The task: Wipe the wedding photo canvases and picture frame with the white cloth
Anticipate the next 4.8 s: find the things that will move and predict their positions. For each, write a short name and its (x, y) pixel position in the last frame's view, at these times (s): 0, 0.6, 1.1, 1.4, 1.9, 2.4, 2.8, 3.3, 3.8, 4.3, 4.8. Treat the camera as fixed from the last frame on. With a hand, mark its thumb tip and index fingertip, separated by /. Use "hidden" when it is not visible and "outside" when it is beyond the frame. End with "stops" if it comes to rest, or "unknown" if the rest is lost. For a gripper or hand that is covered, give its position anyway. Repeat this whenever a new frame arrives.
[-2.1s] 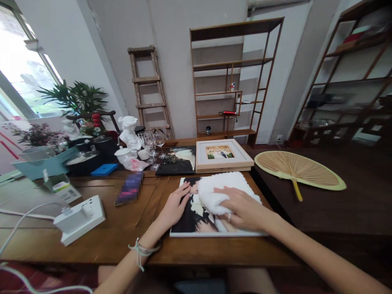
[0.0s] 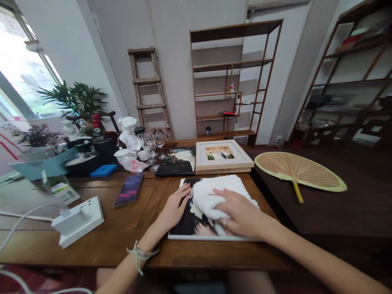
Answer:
white cloth: (220, 196) (217, 220) (216, 191) (211, 188) (215, 228) (217, 183) (198, 179) (235, 182) (234, 214) (234, 182) (235, 230)
left hand: (189, 196)/(194, 189) (188, 195)/(193, 188) (188, 195)/(194, 189) (187, 191)/(192, 186) (188, 190)/(191, 185) (196, 203)/(198, 195) (195, 203)/(199, 197) (192, 202)/(194, 190) stops
right hand: (223, 221)/(210, 212) (210, 249)/(204, 245) (208, 207)/(203, 203) (205, 207)/(200, 204) (223, 262)/(206, 257) (211, 192)/(207, 197) (199, 195)/(191, 193) (241, 200)/(230, 195) (247, 245)/(230, 243) (236, 200)/(224, 196) (250, 267)/(230, 266)

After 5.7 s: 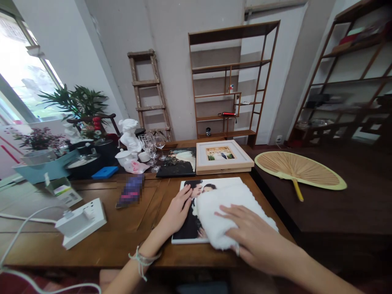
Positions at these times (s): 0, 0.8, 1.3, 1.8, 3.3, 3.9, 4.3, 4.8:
white cloth: (232, 212) (228, 185) (225, 215) (231, 182) (223, 226) (228, 179) (227, 201) (219, 195)
right hand: (238, 245)/(223, 243) (225, 203)/(214, 198) (234, 242)/(219, 235) (233, 197)/(221, 194) (230, 261)/(220, 255) (232, 193)/(222, 191) (230, 226)/(221, 223) (223, 212)/(221, 215)

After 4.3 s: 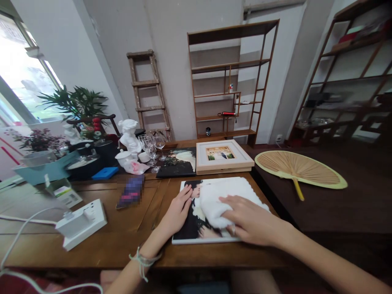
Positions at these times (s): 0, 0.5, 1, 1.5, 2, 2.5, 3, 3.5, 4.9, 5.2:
white cloth: (228, 201) (220, 195) (228, 189) (225, 221) (228, 182) (220, 225) (214, 213) (225, 238) (240, 180) (239, 190)
right hand: (231, 227)/(222, 224) (224, 212)/(222, 216) (225, 208)/(216, 205) (233, 250)/(220, 250) (234, 200)/(218, 198) (219, 256)/(206, 249) (209, 234)/(201, 228) (244, 266)/(219, 267) (242, 185)/(232, 184) (248, 213)/(233, 211)

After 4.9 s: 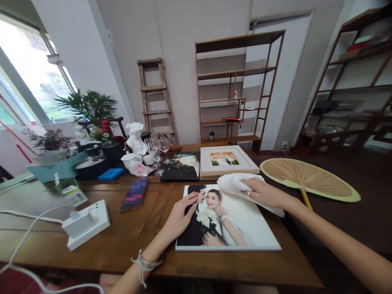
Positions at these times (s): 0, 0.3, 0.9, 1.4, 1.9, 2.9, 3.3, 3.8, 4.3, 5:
white cloth: (245, 187) (244, 198) (237, 197) (236, 214) (233, 196) (245, 199) (243, 213) (236, 198) (235, 231) (225, 192)
right hand: (248, 193)/(237, 191) (253, 223)/(238, 220) (245, 217)/(231, 214) (242, 241)/(226, 238) (235, 218)/(221, 213) (234, 217)/(231, 214) (243, 232)/(232, 231) (239, 216)/(230, 212) (243, 257)/(226, 252) (226, 209)/(215, 209)

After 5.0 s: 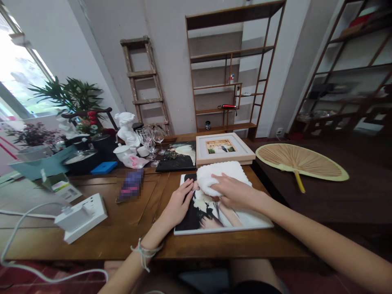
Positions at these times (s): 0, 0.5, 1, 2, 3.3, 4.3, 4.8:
white cloth: (221, 178) (229, 213) (206, 187) (239, 176) (247, 199) (250, 207) (232, 179)
left hand: (193, 192)/(198, 183) (192, 191)/(196, 183) (179, 180)/(183, 172) (192, 191)/(195, 182) stops
right hand: (222, 195)/(211, 196) (234, 241)/(218, 239) (203, 208)/(194, 207) (247, 193)/(232, 193) (261, 223)/(239, 222) (259, 233)/(237, 232) (228, 196)/(220, 196)

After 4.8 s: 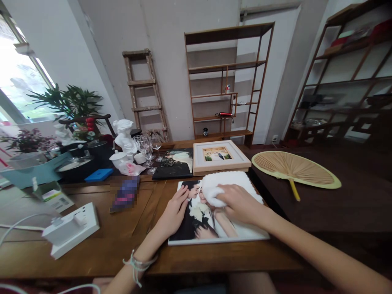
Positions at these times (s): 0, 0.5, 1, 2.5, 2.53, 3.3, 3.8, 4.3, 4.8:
white cloth: (228, 188) (232, 222) (218, 188) (223, 237) (225, 239) (212, 238) (209, 179) (203, 178) (237, 171)
right hand: (224, 205)/(216, 205) (232, 248)/(221, 250) (217, 205)/(210, 206) (224, 267)/(217, 268) (229, 273)/(220, 274) (225, 265)/(210, 272) (217, 190)/(209, 193) (209, 182)/(204, 184) (249, 183)/(242, 184)

